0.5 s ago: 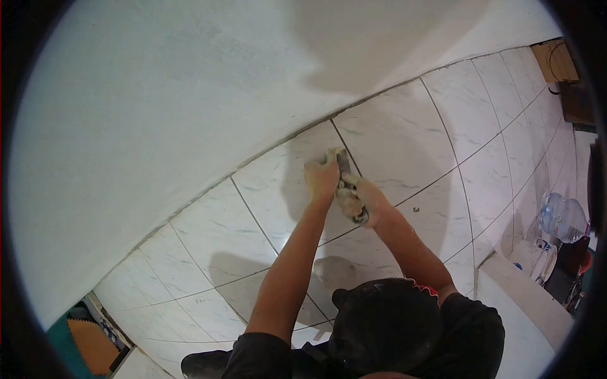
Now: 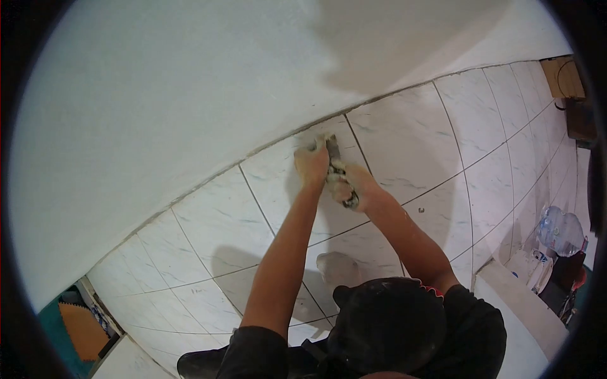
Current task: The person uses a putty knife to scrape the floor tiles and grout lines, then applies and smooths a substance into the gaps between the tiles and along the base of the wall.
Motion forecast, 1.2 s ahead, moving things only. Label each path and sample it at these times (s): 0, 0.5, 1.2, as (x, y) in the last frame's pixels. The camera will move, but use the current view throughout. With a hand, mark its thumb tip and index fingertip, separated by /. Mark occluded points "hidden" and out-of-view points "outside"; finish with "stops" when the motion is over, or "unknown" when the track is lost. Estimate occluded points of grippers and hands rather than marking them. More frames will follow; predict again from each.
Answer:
left hand: (322, 137)/(321, 153) (318, 129)/(316, 141) (324, 131)/(316, 141)
right hand: (333, 161)/(336, 170) (330, 151)/(333, 158) (333, 153)/(337, 160)

